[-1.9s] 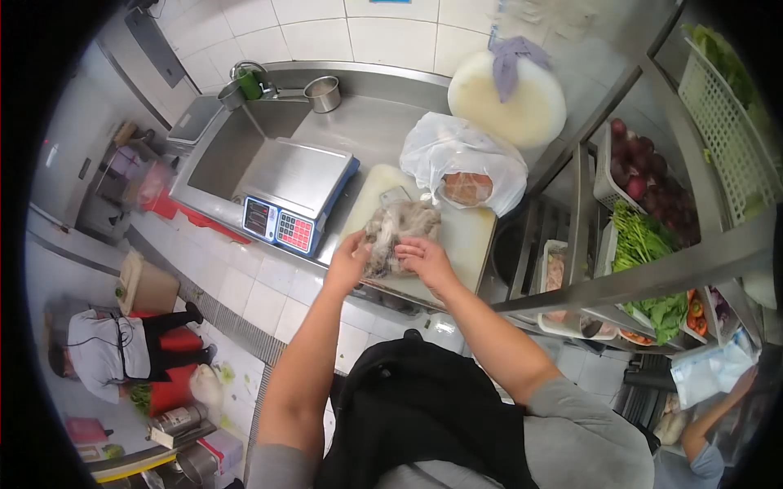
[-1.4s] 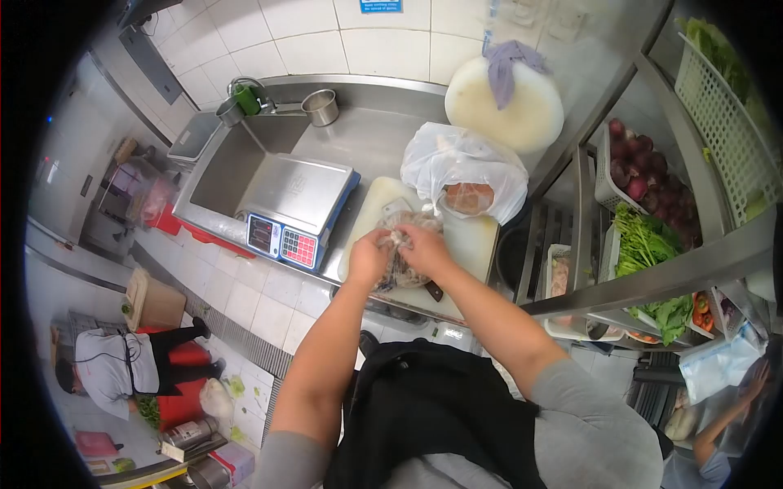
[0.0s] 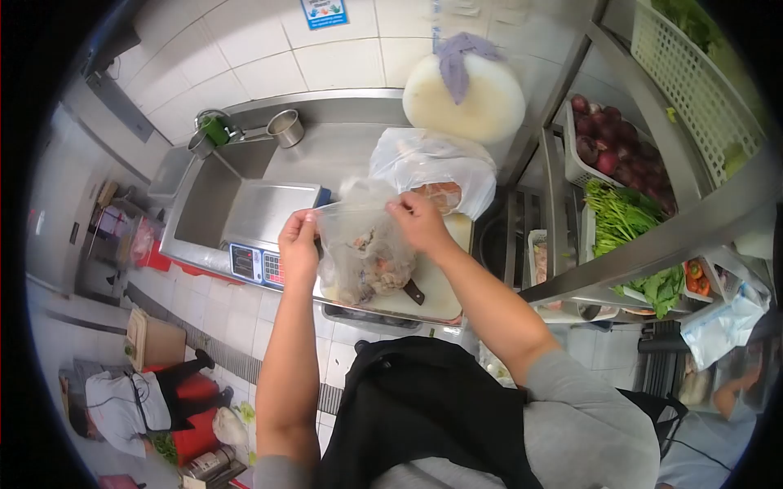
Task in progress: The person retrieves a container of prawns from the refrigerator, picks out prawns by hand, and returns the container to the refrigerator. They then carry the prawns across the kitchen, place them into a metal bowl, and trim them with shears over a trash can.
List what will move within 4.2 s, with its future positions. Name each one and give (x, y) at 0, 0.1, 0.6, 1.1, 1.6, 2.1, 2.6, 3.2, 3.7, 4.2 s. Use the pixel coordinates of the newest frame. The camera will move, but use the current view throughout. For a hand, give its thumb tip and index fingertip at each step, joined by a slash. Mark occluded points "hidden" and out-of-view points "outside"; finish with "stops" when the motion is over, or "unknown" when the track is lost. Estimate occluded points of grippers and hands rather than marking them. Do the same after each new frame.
clear plastic bag of seafood: (365, 254) (368, 255) (365, 259) (383, 265) (376, 269) (375, 264) (382, 264) (382, 262) (372, 268) (369, 266)
small orange piece of seafood: hidden hidden hidden hidden hidden (396, 259) (415, 410) (369, 295) (360, 270) hidden
left hand: (311, 210)/(319, 213) (314, 217)/(325, 221) (325, 251)/(315, 232) (363, 294)/(350, 265) (356, 306)/(349, 283) (357, 281)/(350, 256) (360, 248)/(354, 247) (350, 246)/(354, 240) (342, 296)/(347, 285) (347, 313)/(347, 304)
right hand: (389, 207)/(392, 209) (390, 209)/(391, 208) (400, 254)/(390, 215) (429, 264)/(413, 232) (395, 252)/(392, 244) (397, 259)/(392, 256) (443, 393)/(406, 375) (480, 424)/(440, 409) (380, 277)/(371, 269) (369, 275)/(358, 271)

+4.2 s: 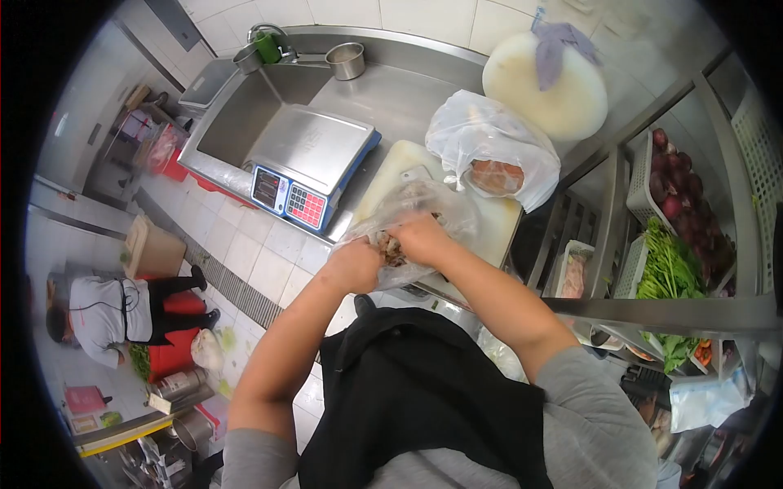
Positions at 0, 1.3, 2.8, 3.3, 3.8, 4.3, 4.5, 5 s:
clear plastic bag of seafood: (407, 227) (406, 231) (407, 231) (418, 221) (424, 226) (423, 236) (420, 236) (424, 241)
left hand: (371, 271)/(373, 262) (393, 252)/(396, 234) (372, 254)/(372, 242) (385, 255)/(388, 238) (394, 266)/(393, 246) (391, 259)/(391, 242) (395, 248)/(393, 227) (396, 234)/(391, 219)
right hand: (405, 237)/(394, 230) (425, 226)/(410, 217) (417, 238)/(401, 222) (402, 241)/(402, 236) (413, 252)/(411, 241) (434, 247)/(436, 237) (432, 246)/(437, 236) (451, 239)/(449, 231)

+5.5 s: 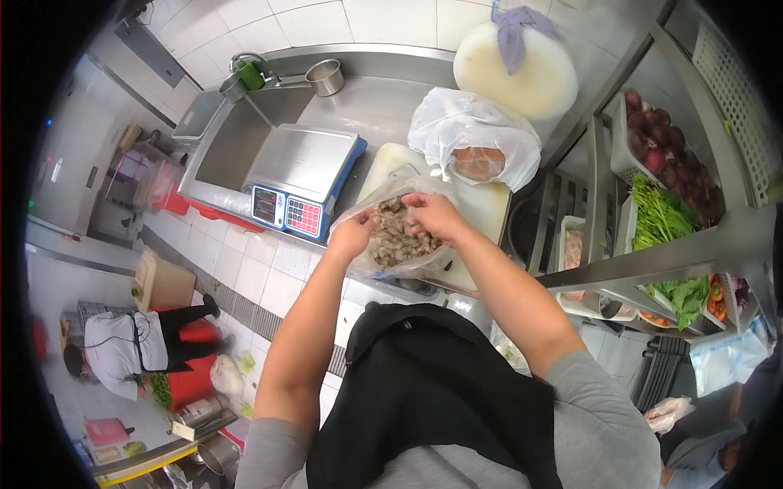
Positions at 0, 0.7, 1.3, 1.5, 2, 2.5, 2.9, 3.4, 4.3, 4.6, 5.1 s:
clear plastic bag of seafood: (399, 230) (402, 223) (394, 199) (396, 204) (392, 212) (381, 211) (386, 212) (372, 198) (346, 178) (337, 167) (350, 179)
left hand: (377, 217)/(377, 211) (385, 205)/(381, 208) (370, 176)/(368, 147) (374, 178)/(375, 151) (340, 245)/(347, 217) (349, 226)/(358, 209) (330, 214)/(344, 192) (311, 205)/(322, 179) (306, 173)/(321, 143) (315, 129)/(325, 104) (364, 201)/(357, 157)
right hand: (409, 212)/(403, 202) (422, 184)/(422, 176) (433, 149)/(445, 138) (419, 173)/(426, 165) (456, 177)/(463, 168) (438, 184)/(444, 171) (452, 204)/(472, 186) (480, 161)/(480, 163) (410, 130)/(410, 132) (387, 100)/(391, 97) (377, 152)/(377, 127)

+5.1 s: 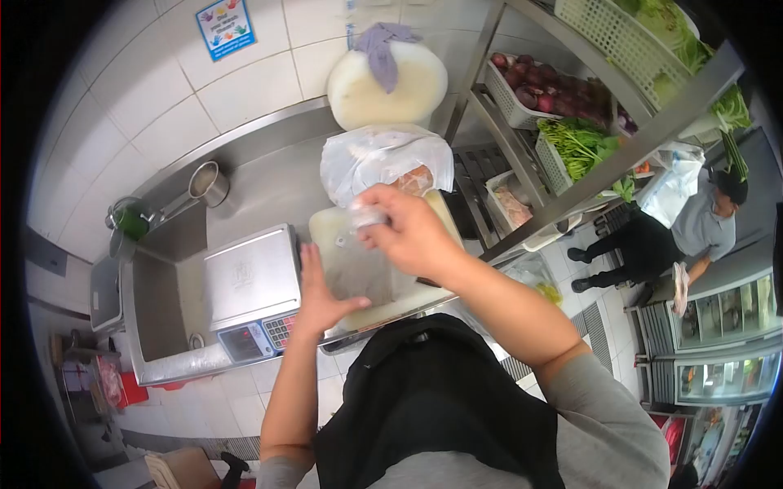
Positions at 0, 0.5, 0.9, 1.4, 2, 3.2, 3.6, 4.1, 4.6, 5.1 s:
clear plastic bag of seafood: (362, 267) (383, 260) (394, 259) (398, 278) (395, 270) (389, 263) (391, 263) (396, 275) (566, 343) (614, 381)
left hand: (352, 279)/(322, 244) (395, 250)/(377, 231) (388, 253)/(389, 237) (406, 243)/(405, 244) (367, 250)/(365, 257) (373, 289)/(374, 280) (378, 288)/(372, 278) (407, 287)/(400, 284) (551, 356)/(568, 323) (598, 376)/(604, 368)
right hand: (372, 227)/(357, 204) (301, 316)/(289, 307) (414, 156)/(412, 154) (398, 147)/(398, 148) (402, 218)/(400, 218) (388, 299)/(388, 293) (390, 301)/(391, 294) (390, 276)/(392, 269) (553, 338)/(546, 337) (617, 374)/(613, 374)

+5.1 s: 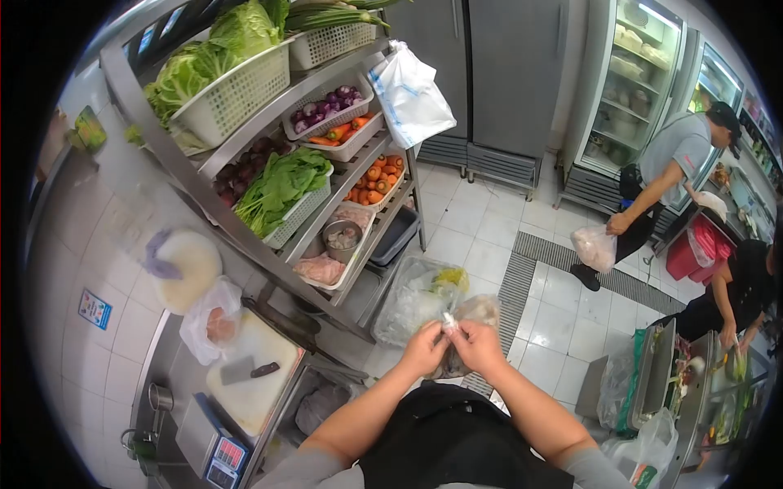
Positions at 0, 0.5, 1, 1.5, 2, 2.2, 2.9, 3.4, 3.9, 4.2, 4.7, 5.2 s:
clear plastic bag of seafood: (471, 330) (433, 279) (360, 216) stops
steel refrigerator door: (431, 49) (431, 49) (431, 49) (431, 49) (431, 49) (431, 49) (431, 49) (448, 6) (399, 16) (350, 33) outside outside
left hand: (452, 339)/(452, 326) (417, 267)/(419, 261) (362, 215)/(352, 209) (398, 253)/(375, 243) (441, 260)/(435, 260) (470, 187)/(461, 189) (467, 46)/(461, 44) (459, 26)/(453, 30) (421, 44)/(420, 48) (357, 64)/(356, 67) (405, 10)/(401, 2) outside
right hand: (449, 328)/(454, 328) (488, 249)/(493, 230) (580, 398)/(584, 399) (593, 280)/(593, 281) (572, 239)/(574, 237) (577, 259)/(580, 256) (547, 157)/(549, 156) (503, 81)/(505, 86) (505, 93)/(507, 97) (483, 95)/(484, 99) (454, 62)/(451, 65) (460, 58)/(459, 61)

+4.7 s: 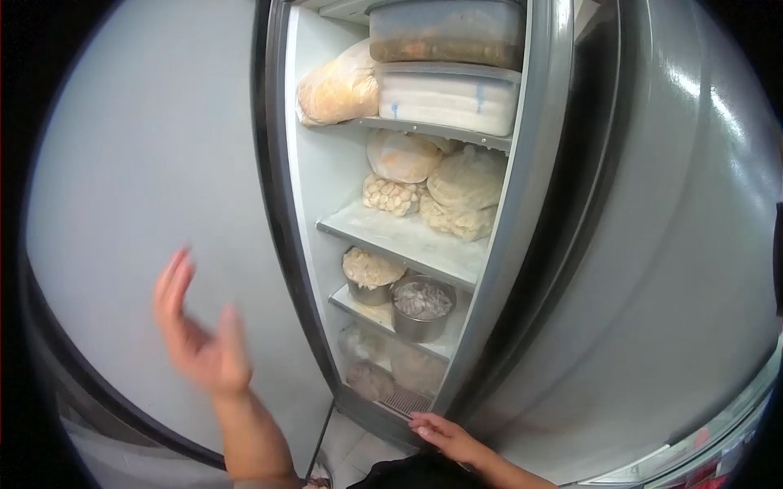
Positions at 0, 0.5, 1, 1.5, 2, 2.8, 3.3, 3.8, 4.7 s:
plastic container with gray lid: (445, 33) (466, 30) (448, 23) outside (288, 243) hidden hidden hidden hidden
left hand: (219, 303)/(184, 255) (422, 49)/outside (392, 41)/outside unknown
right hand: (420, 427)/(412, 414) (441, 414)/(440, 399) (405, 230)/(399, 209) (482, 40)/(381, 16) (505, 277)/(373, 206) unknown

